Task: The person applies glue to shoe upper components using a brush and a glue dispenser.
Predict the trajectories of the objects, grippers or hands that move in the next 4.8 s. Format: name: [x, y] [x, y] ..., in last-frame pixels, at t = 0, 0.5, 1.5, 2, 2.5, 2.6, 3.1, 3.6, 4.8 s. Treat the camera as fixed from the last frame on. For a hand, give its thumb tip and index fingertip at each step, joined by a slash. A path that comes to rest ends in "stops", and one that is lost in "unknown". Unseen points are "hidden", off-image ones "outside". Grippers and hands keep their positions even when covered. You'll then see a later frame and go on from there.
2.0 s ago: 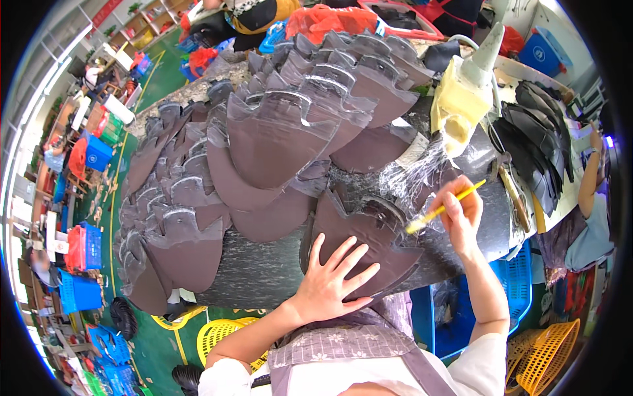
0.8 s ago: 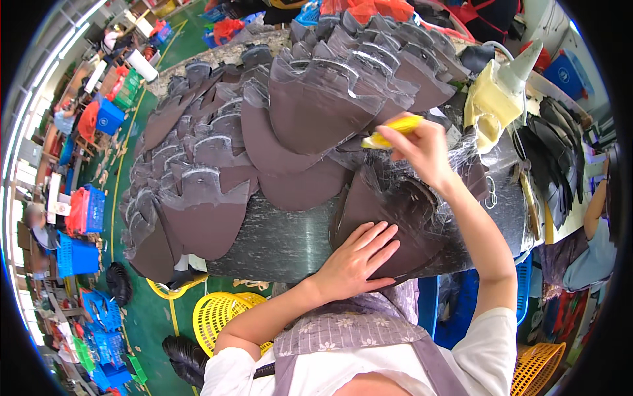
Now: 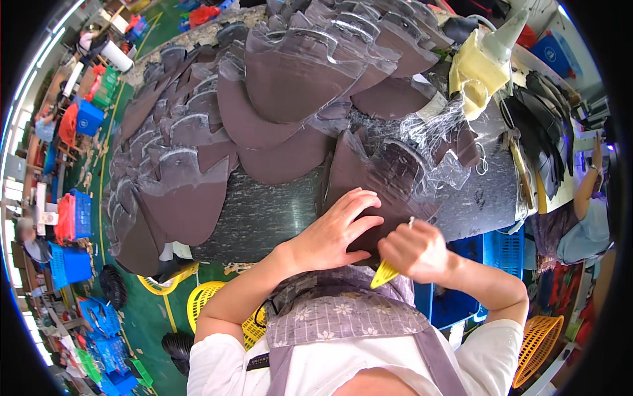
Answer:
yellow glue brush: [392, 263] [424, 251] [429, 267] [420, 242] [483, 99] [498, 101] [425, 159] [436, 179] [375, 136]
brown shoe upper piece: [376, 193] [375, 191] [380, 197] [352, 113] [291, 86] stops
left hand: [366, 255]/[382, 222] [370, 238]/[379, 223] [366, 256]/[387, 230] [304, 154]/[307, 119] [321, 171]/[338, 128] [359, 228]/[379, 193] [369, 263]/[384, 221] [361, 260]/[381, 218] [367, 255]/[388, 218]
right hand: [395, 253]/[398, 247] [399, 250]/[400, 235] [418, 263]/[417, 243] [407, 253]/[405, 224] [482, 93]/[484, 98] [488, 93]/[487, 101] [420, 161]/[420, 156] [429, 185]/[433, 171] [369, 140]/[370, 130]

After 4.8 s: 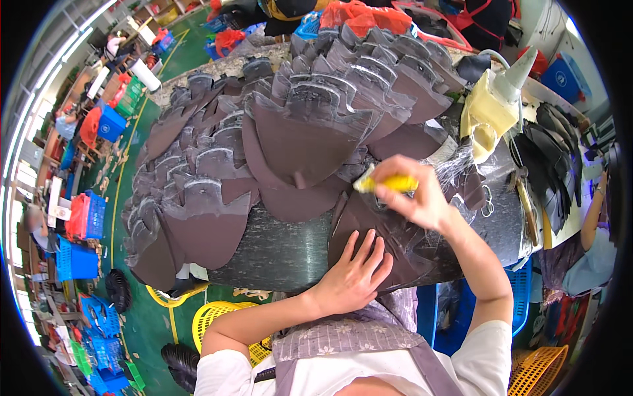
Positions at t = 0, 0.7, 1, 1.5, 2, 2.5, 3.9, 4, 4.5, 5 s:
yellow glue brush: [386, 183] [472, 186] [497, 133] [408, 206] [510, 176] [423, 228] [424, 204] [466, 194] [434, 221] [445, 242]
brown shoe upper piece: [381, 238] [331, 194] [295, 139] [288, 146] [288, 146] [288, 146] [288, 146] [288, 146] hidden hidden
brown shoe upper piece: hidden [379, 243] [379, 243] [379, 243] [379, 243] [379, 243] [345, 201] [333, 190] [293, 153] [293, 153]
left hand: [372, 291]/[394, 257] [297, 208]/[298, 185] [310, 183]/[306, 139] [367, 304]/[390, 272] [351, 296]/[386, 268] [356, 296]/[387, 269] [325, 213]/[335, 203] [297, 225]/[303, 211] [347, 258]/[357, 223] [351, 284]/[368, 255]
right hand: [379, 187]/[382, 177] [472, 180]/[469, 180] [492, 130]/[494, 135] [407, 217]/[411, 208] [501, 169]/[499, 173] [416, 231]/[420, 222] [446, 194]/[442, 190] [463, 190]/[460, 188] [450, 206]/[446, 206] [436, 242]/[438, 234]

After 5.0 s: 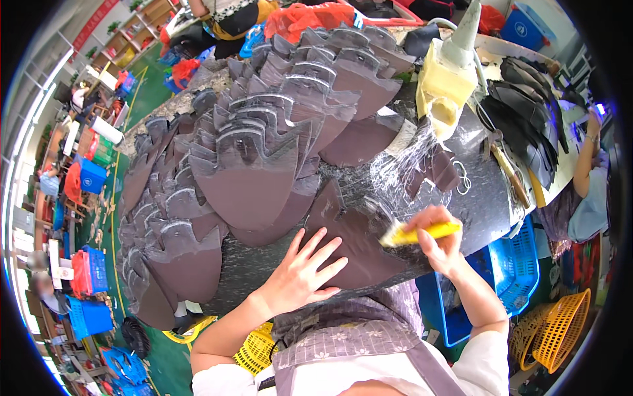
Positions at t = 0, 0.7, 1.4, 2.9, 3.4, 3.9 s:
yellow glue brush: [420, 234] [437, 259] [395, 203] [393, 182] [474, 123] [460, 170]
brown shoe upper piece: [349, 242] [349, 242] [349, 242] [336, 187] [360, 63] [365, 64]
left hand: [337, 291]/[346, 261] [333, 290]/[360, 260] [340, 280]/[368, 261] [307, 217]/[305, 193] [372, 123]/[375, 85] [366, 277]/[377, 265]
right hand: [411, 235]/[412, 226] [423, 263]/[429, 257] [392, 200]/[397, 194] [407, 172]/[407, 169] [487, 106]/[475, 109] [457, 175]/[458, 156]

